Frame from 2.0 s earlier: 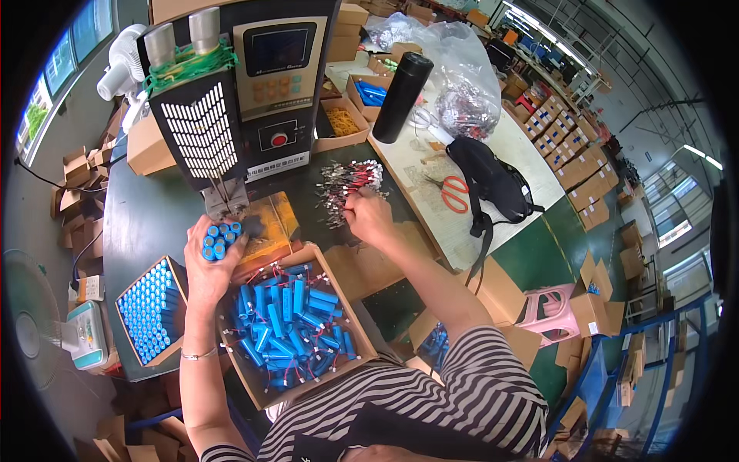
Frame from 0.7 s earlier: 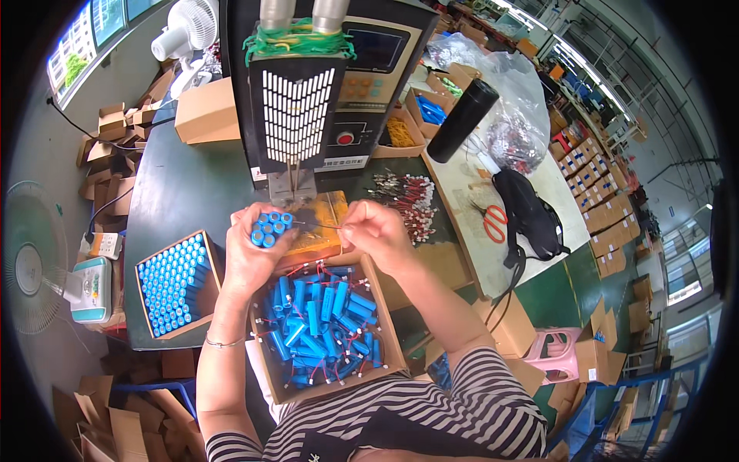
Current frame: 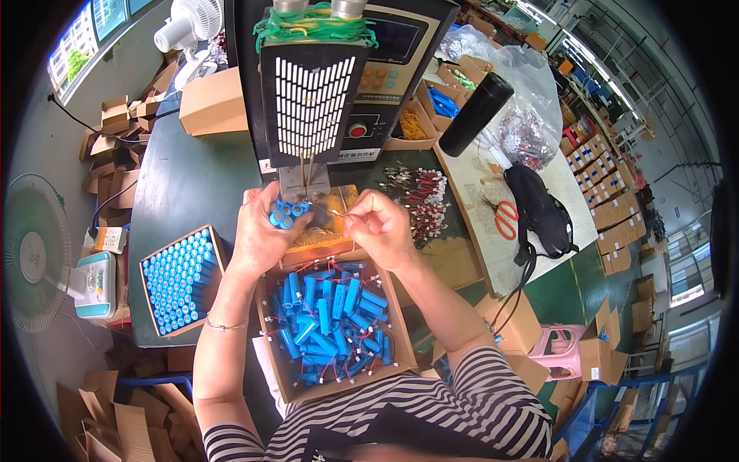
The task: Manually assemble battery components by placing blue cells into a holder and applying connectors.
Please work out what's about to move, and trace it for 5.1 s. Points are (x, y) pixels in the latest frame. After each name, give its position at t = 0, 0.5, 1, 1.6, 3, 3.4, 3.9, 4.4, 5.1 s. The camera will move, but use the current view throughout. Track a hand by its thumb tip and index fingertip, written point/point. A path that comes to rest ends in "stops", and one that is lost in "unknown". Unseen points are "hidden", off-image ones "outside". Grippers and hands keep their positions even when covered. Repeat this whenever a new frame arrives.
bunch of blue battery cells: (286, 215) (272, 234) (276, 275) (287, 217) (282, 238) (281, 233) (280, 223) (284, 212) (285, 215)
red and black connector wire: (331, 213) (328, 214) (311, 287) (317, 207) hidden hidden hidden hidden hidden
red and black connector wire: hidden hidden hidden hidden hidden (390, 203) (327, 218) (322, 205) (323, 207)
left hand: (306, 217)/(291, 199) (297, 231)/(280, 214) (279, 251)/(293, 252) (306, 222)/(293, 203) (313, 248)/(297, 233) (306, 238)/(291, 225) (306, 228)/(291, 213) (308, 215)/(283, 208) (309, 217)/(294, 201)
right hand: (345, 220)/(353, 222) (341, 223)/(351, 219) (333, 309)/(341, 304) (323, 210)/(329, 212) (398, 210)/(407, 212) (398, 201)/(402, 201) (336, 222)/(339, 220) (325, 208)/(332, 208) (325, 210)/(334, 212)

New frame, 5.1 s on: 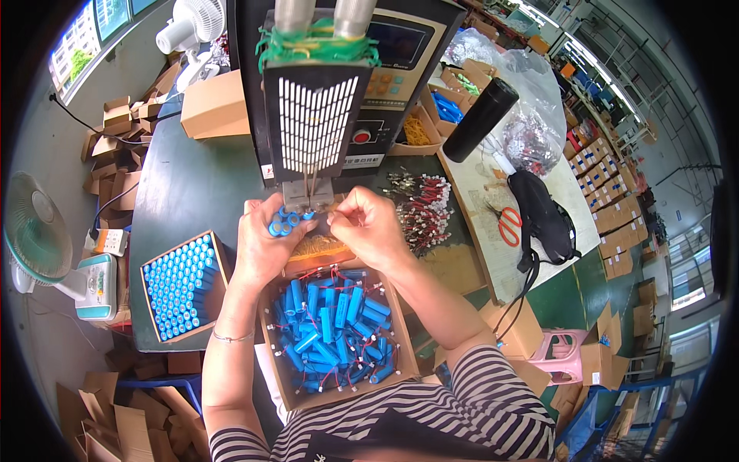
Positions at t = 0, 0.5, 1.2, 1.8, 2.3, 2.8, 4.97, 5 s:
bunch of blue battery cells: (288, 222) (275, 297) (275, 230) (282, 228) (285, 219) (284, 251) (265, 261) (267, 266)
red and black connector wire: (326, 214) (318, 265) (325, 225) (317, 219) (321, 209) (338, 247) hidden hidden
left hand: (312, 224)/(296, 208) (283, 271)/(295, 273) (300, 232)/(284, 216) (306, 231)/(288, 219) (309, 221)/(291, 210) (314, 263)/(300, 243) (299, 254)/(286, 245) (303, 261)/(293, 252)
right hand: (328, 217)/(338, 219) (336, 268)/(346, 270) (347, 221)/(343, 215) (322, 220)/(325, 220) (324, 213)/(327, 212) (371, 182)/(362, 186) (422, 266)/(425, 264) (421, 266)/(422, 263)

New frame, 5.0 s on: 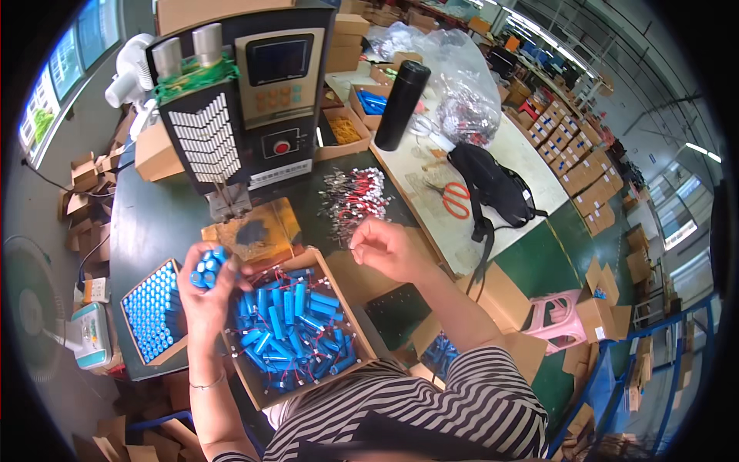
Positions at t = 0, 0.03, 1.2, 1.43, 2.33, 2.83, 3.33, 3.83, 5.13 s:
bunch of blue battery cells: (209, 268) (210, 271) (264, 280) (223, 250) (232, 232) (233, 230) (234, 233) (233, 232) (231, 264)
red and black connector wire: (345, 249) (341, 251) (284, 266) (274, 235) (260, 219) (261, 218) (261, 219) (260, 217) (273, 261)
left hand: (236, 257)/(226, 252) (238, 262)/(231, 256) (270, 274)/(259, 259) (248, 247)/(229, 242) (249, 235)/(232, 226) (253, 230)/(241, 211) (253, 231)/(242, 212) (251, 230)/(240, 212) (258, 261)/(245, 254)
right hand: (358, 252)/(359, 249) (354, 251)/(355, 248) (291, 261)/(296, 258) (285, 237)/(288, 236) (267, 220)/(270, 221) (266, 213)/(269, 215) (266, 219)/(269, 220) (265, 221)/(267, 221) (282, 263)/(286, 256)

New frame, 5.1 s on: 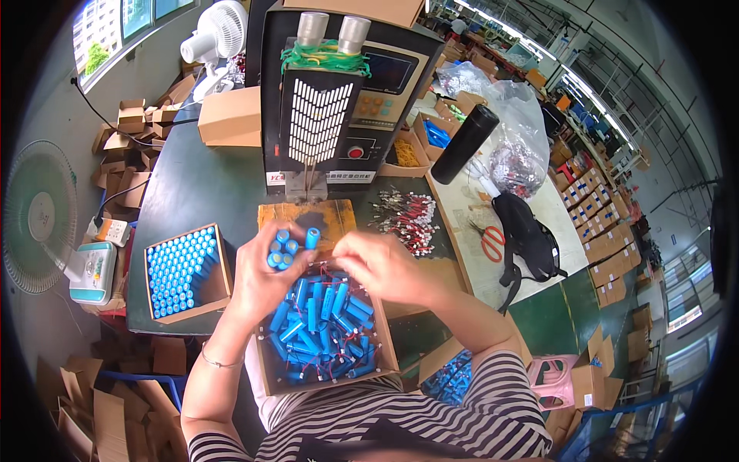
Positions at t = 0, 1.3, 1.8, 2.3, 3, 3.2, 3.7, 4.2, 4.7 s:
bunch of blue battery cells: (286, 248) (287, 221) (281, 235) (278, 232) (277, 229) (280, 230) (278, 226) (278, 225) (284, 227)
red and black connector wire: (329, 256) (318, 211) (328, 227) hidden hidden hidden hidden hidden hidden
red and black connector wire: hidden hidden hidden hidden (402, 231) (358, 225) (369, 217) (429, 235) (327, 218)
left hand: (314, 252)/(303, 242) (303, 225)/(287, 217) (304, 247)/(292, 232) (304, 237)/(296, 224) stops
right hand: (338, 260)/(343, 254) (319, 207)/(321, 211) (340, 200)/(328, 211) (400, 228)/(394, 225) (406, 229)/(410, 229) (368, 231)/(370, 229) (393, 221)/(391, 216) (439, 241)/(439, 238) (338, 226)/(342, 224)

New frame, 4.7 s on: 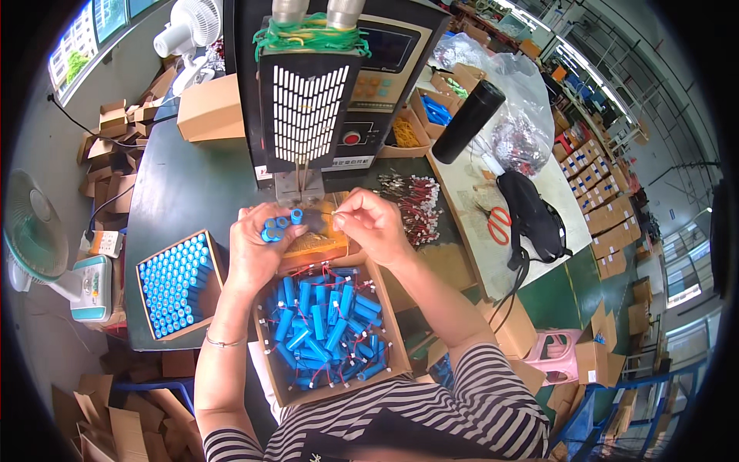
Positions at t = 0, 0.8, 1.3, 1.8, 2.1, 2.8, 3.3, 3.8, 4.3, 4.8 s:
bunch of blue battery cells: (278, 226) (278, 218) (248, 252) (275, 222) (276, 217) (277, 281) (267, 237) (263, 229) (273, 237) (282, 220)
red and black connector wire: (324, 214) (322, 206) (313, 222) (308, 212) (307, 207) hidden hidden hidden hidden hidden
red and black connector wire: hidden hidden hidden hidden hidden hidden (427, 237) (441, 259) (341, 235) (321, 210)
left hand: (301, 230)/(287, 219) (302, 220)/(280, 222) (279, 247)/(272, 233) (298, 225)/(280, 219) (298, 219)/(274, 220) (310, 296)/(299, 280) (306, 237)/(283, 234) (295, 230)/(286, 208) (297, 240)/(287, 224) (301, 224)/(286, 217)
right hand: (338, 220)/(341, 218) (330, 214)/(338, 213) (330, 226)/(328, 222) (312, 217)/(317, 216) (308, 209)/(314, 209) (391, 183)/(383, 180) (429, 242)/(430, 232) (447, 269)/(450, 265) (357, 237)/(361, 236) (334, 220)/(339, 220)

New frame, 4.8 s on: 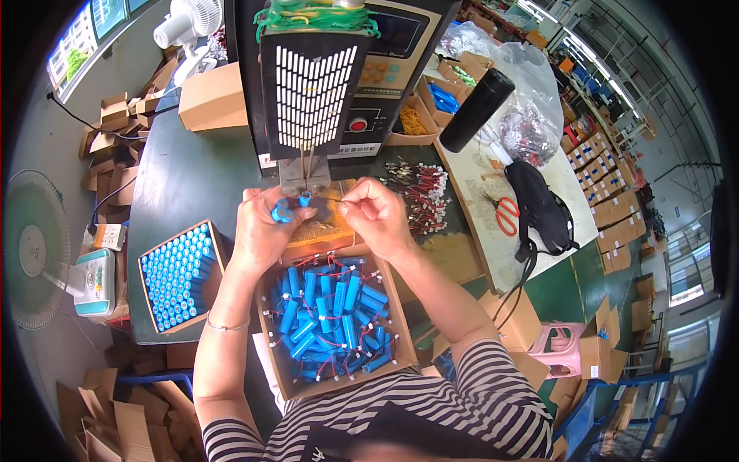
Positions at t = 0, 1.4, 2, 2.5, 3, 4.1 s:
bunch of blue battery cells: (288, 210) (280, 219) (284, 209) (283, 219) (269, 231) (276, 231)
red and black connector wire: (328, 200) (318, 212) (318, 199) (326, 206) hidden hidden
red and black connector wire: hidden hidden hidden hidden (436, 224) (451, 221)
left hand: (307, 214)/(291, 206) (304, 221)/(295, 206) (305, 209)/(298, 200) (309, 228)/(294, 214) (308, 225)/(296, 219) (298, 229)/(295, 201)
right hand: (341, 210)/(346, 210) (330, 216)/(331, 215) (326, 197)/(327, 200) (346, 192)/(341, 198) (441, 232)/(442, 224) (458, 230)/(458, 229)

